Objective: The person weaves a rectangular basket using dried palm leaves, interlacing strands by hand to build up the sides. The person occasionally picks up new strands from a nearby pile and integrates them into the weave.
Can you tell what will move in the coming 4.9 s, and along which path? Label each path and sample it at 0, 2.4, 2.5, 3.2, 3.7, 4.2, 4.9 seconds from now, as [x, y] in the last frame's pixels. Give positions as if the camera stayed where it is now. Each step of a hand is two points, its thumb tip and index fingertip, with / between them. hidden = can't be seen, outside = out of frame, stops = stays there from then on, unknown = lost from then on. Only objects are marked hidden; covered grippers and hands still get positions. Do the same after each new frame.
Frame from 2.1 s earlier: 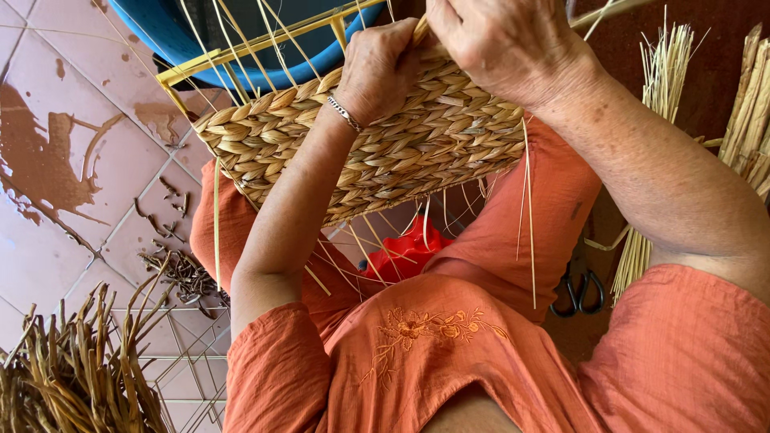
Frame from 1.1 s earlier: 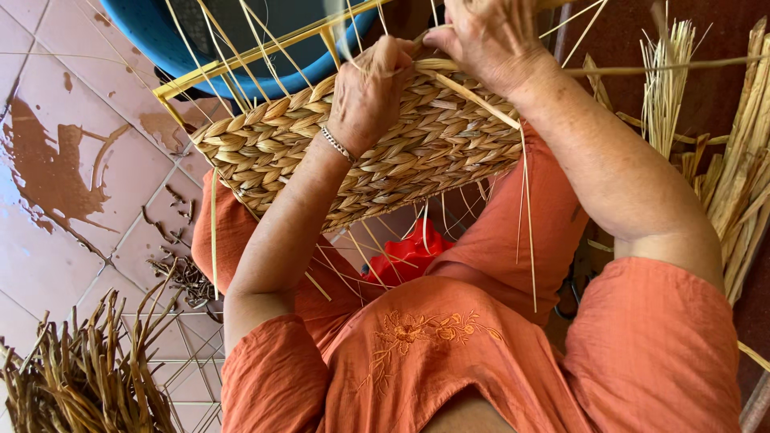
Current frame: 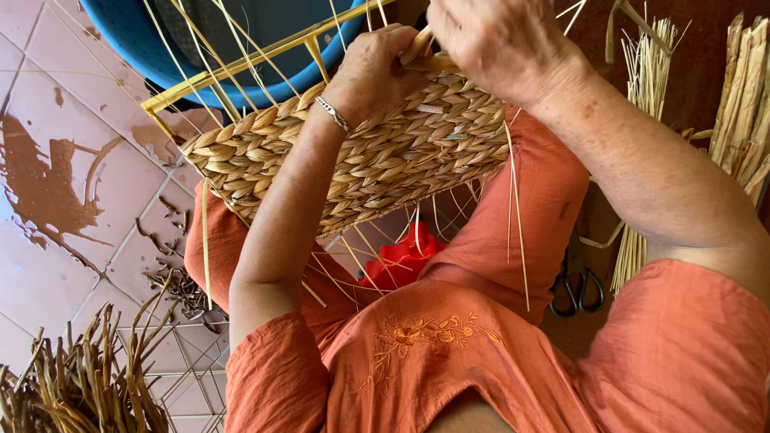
woven rectangular basket: [349, 147] [363, 125] [361, 127] [360, 129] [350, 135] [348, 134] [355, 129]
long dried palm leaf strand: hidden [594, 90] [594, 81] [486, 27] [560, 43] [489, 31] [473, 20]
left hand: [428, 78]/[411, 60] [397, 23]/[398, 18] [397, 26]/[398, 20] [419, 55]/[419, 56] [422, 57]/[416, 58] [419, 29]/outside [431, 52]/[443, 19]
right hand: outside/[463, 3] [634, 63]/[633, 68] [584, 67]/[591, 67] [528, 32]/[528, 39] [432, 33]/[451, 29] unknown

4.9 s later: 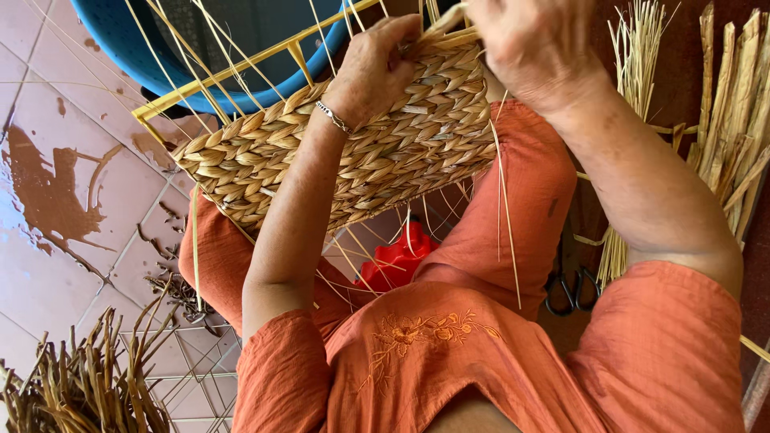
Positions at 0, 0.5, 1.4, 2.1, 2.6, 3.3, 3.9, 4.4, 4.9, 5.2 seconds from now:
woven rectangular basket: [337, 135] [335, 136] [325, 139] [328, 139] [331, 139] [328, 138] [318, 146] [310, 145] [317, 145] [319, 146]
long dried palm leaf strand: [448, 22] [466, 2] [461, 23] [435, 21] [550, 64] [443, 33] [506, 16] [476, 16] [445, 32] [463, 40]
left hand: [408, 55]/[417, 22] [412, 18]/[413, 13] [401, 24]/outside [438, 61]/[428, 31] [434, 36]/[427, 24] [424, 48]/[419, 52] [432, 3]/[415, 3] [422, 34]/[430, 6] [420, 12]/outside [431, 41]/[427, 9]

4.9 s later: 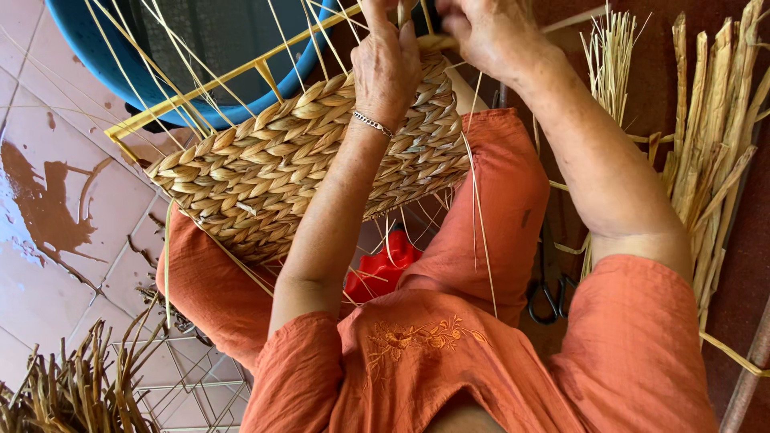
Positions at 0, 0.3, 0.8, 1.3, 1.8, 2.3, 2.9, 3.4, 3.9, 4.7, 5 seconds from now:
woven rectangular basket: [310, 154] [313, 155] [315, 148] [324, 142] [328, 142] [322, 138] [316, 141] [319, 130] [324, 136] [320, 125] [325, 122]
long dried palm leaf strand: [433, 42] [451, 49] [442, 1] [489, 14] [473, 23] hidden hidden hidden hidden hidden hidden
left hand: [408, 24]/outside [420, 51]/[416, 21] [435, 72]/[434, 37] [343, 137]/[351, 124] [247, 184]/[252, 175] [178, 169]/[169, 161] [182, 157]/[192, 155] [185, 155]/[192, 151] [186, 153]/[193, 145] [179, 148]/[189, 142] [177, 149]/[186, 144]
right hand: [446, 26]/[441, 28] [443, 30]/[442, 13] [452, 7]/outside outside [473, 11]/[483, 29] [456, 38]/[469, 49] [460, 56]/[450, 63] unknown

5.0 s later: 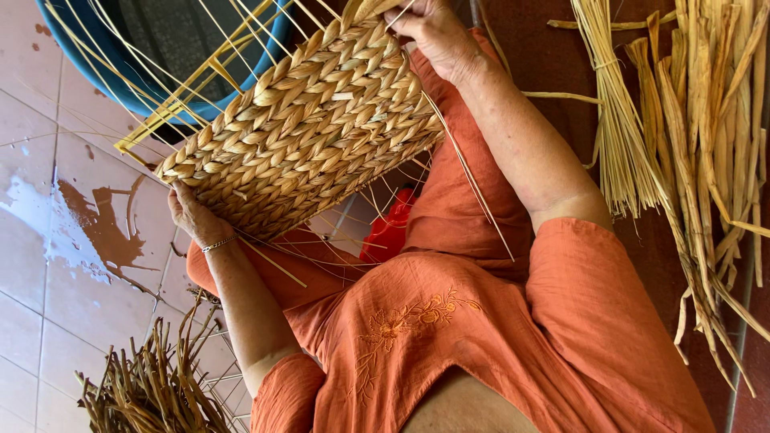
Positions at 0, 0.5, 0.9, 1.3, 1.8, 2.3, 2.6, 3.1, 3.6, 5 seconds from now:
woven rectangular basket: [301, 124] [300, 123] [300, 123] [304, 122] [304, 124] [302, 133] [297, 138] [291, 130] [299, 95] [440, 70]
tied bundle of thin pale strips: [606, 65] [606, 65] [606, 65] [606, 65] [606, 65] [606, 65] [606, 65] [606, 65] [628, 32] [638, 9]
left hand: [174, 183]/[182, 176] [176, 183]/[184, 176] [173, 185]/[183, 176] [175, 181]/[183, 169] [176, 179]/[186, 166] [175, 184]/[181, 167] [173, 190]/[180, 172] [172, 187]/[170, 175] [188, 159]/[162, 144] outside
right hand: [389, 23]/[382, 19] [388, 25]/[383, 16] [387, 26]/[376, 15] [419, 54]/[408, 47] [401, 47]/[391, 34] [409, 86]/[403, 89] [391, 63]/[391, 43] [395, 33]/[386, 29] [613, 22]/[658, 1] [645, 24]/[633, 31]

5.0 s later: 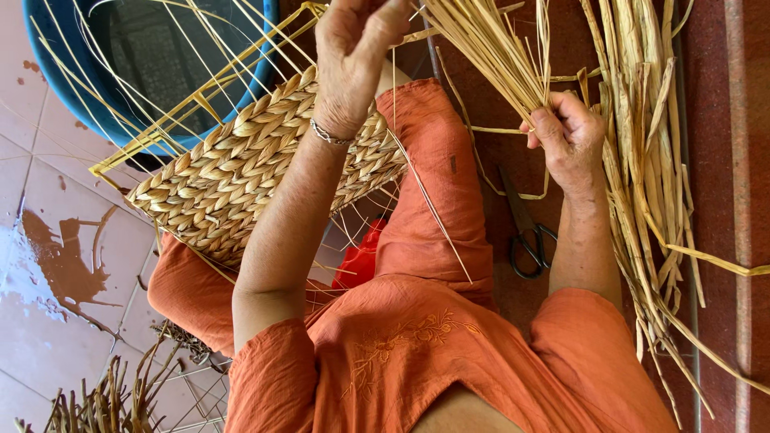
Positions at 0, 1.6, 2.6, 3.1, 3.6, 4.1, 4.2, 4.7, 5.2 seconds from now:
woven rectangular basket: [267, 162] [267, 162] [267, 162] [277, 181] [280, 181] [278, 194] [271, 195] stops
tied bundle of thin pale strips: [529, 96] [580, 121] stops
single thin pale strip: [439, 18] [491, 105] [380, 91] [354, 90] [374, 89] hidden hidden hidden hidden
thick tapered palm leaf strand: hidden [379, 73] [379, 73] [379, 73] [379, 73] [258, 218] [229, 225] [342, 252] [362, 226]
right hand: [536, 108]/[531, 112] [490, 108]/[486, 114] [376, 62]/[373, 65] [353, 103]/[345, 101] [353, 107]/[360, 107] [359, 63]/[363, 69] [361, 62]/[363, 68] [355, 72]/[361, 72] [354, 57]/[344, 75]

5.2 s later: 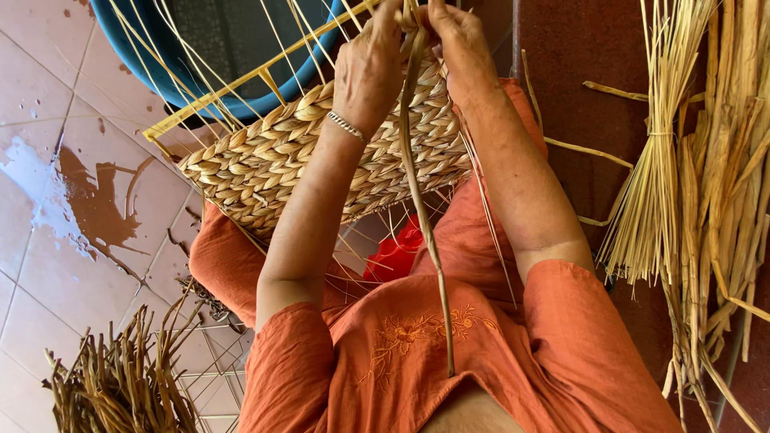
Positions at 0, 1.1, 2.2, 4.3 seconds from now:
woven rectangular basket: [322, 142] [365, 113] [332, 130] hidden
thick tapered palm leaf strand: [415, 192] [423, 172] [444, 178] [444, 178]
flat dried palm leaf strand: hidden [733, 101] outside [337, 119]
left hand: [401, 31]/[402, 10] [416, 3]/outside [393, 67]/[377, 58] [237, 210]/[239, 207]
right hand: [439, 4]/[417, 23] [742, 51]/[731, 65] outside unknown

